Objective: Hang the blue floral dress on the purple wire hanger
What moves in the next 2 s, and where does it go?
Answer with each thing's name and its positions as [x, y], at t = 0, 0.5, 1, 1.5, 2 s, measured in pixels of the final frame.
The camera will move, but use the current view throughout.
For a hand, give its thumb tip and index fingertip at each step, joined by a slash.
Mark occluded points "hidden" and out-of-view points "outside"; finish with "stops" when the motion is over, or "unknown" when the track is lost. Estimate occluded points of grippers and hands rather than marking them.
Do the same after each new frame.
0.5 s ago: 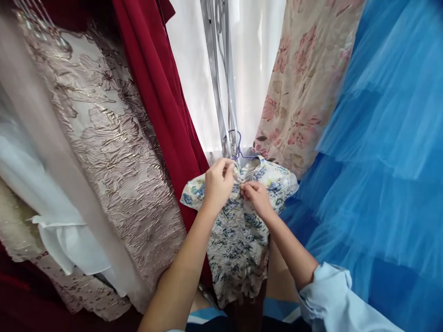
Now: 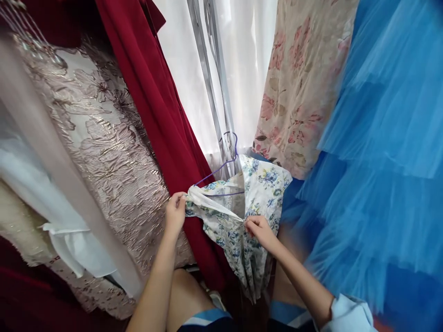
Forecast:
blue floral dress: [248, 217] [261, 205] [265, 224] [272, 267] [250, 238]
left hand: [186, 197]/[188, 195] [242, 216]/[246, 214] [233, 228]/[231, 216] [260, 258]/[263, 247] [210, 236]/[204, 245]
right hand: [247, 223]/[248, 233] [248, 238]/[244, 212] [269, 216]/[270, 221] [260, 222]/[264, 225] [252, 180]/[253, 183]

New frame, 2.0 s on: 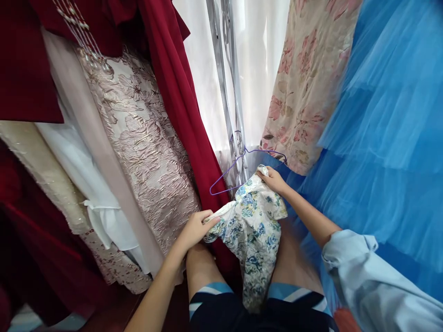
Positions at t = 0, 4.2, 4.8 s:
blue floral dress: [253, 226] [254, 223] [237, 215]
left hand: [220, 219]/[213, 227] [211, 218]/[224, 214] [223, 238]/[223, 231]
right hand: [258, 173]/[258, 177] [290, 222]/[287, 219] [243, 220]/[245, 224]

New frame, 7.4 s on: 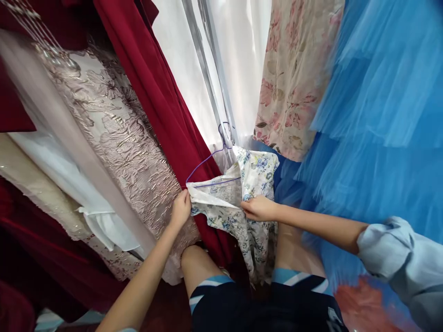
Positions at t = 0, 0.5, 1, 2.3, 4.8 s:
blue floral dress: [246, 207] [249, 232] [256, 224] [236, 210] [225, 213]
left hand: [191, 194]/[193, 200] [237, 190]/[240, 197] [225, 217]/[221, 225] [192, 164]/[198, 159] unknown
right hand: [246, 212]/[247, 211] [231, 217]/[230, 215] unknown

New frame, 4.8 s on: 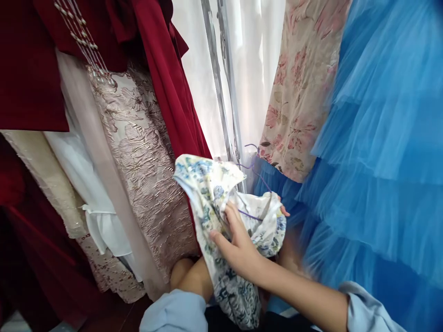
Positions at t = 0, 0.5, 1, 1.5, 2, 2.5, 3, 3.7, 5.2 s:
blue floral dress: [225, 226] [234, 222] [239, 219] [241, 213] [242, 214] [245, 219] [246, 212] [240, 218] [267, 245]
right hand: [214, 233]/[216, 208] [241, 244]/[232, 233] [248, 231]/[247, 225] [248, 231]/[248, 238] [252, 239]/[253, 245] [249, 221]/[249, 227] [244, 173]/[244, 177] [243, 194]/[244, 198] [257, 240]/[255, 235]

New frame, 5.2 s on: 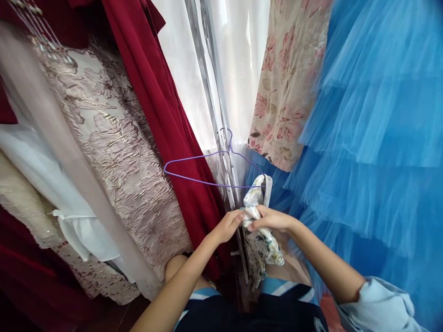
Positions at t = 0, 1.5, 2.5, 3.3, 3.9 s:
blue floral dress: [260, 235] [229, 225] [231, 237] [228, 232] [230, 228]
left hand: [244, 216]/[250, 223] [200, 170]/[205, 170] [193, 178]/[193, 185] [183, 177]/[182, 170] [217, 165]/[216, 163]
right hand: [250, 231]/[248, 227] [248, 191]/[252, 193] [245, 195]/[247, 196] [248, 194]/[250, 196] [249, 194]/[248, 196]

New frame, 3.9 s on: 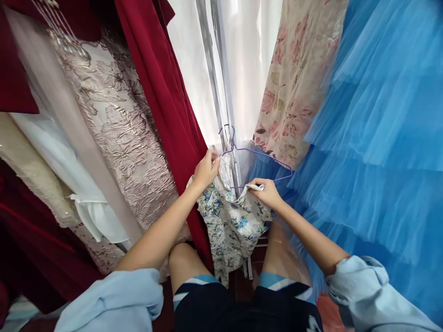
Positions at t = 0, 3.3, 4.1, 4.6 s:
blue floral dress: [230, 221] [225, 211] [229, 211] [230, 207]
left hand: [220, 159]/[219, 158] [204, 232]/[219, 220] [229, 234]/[226, 227] [236, 235]/[236, 243]
right hand: [250, 190]/[249, 192] [237, 218]/[242, 219] [238, 233]/[237, 234] [235, 190]/[234, 191]

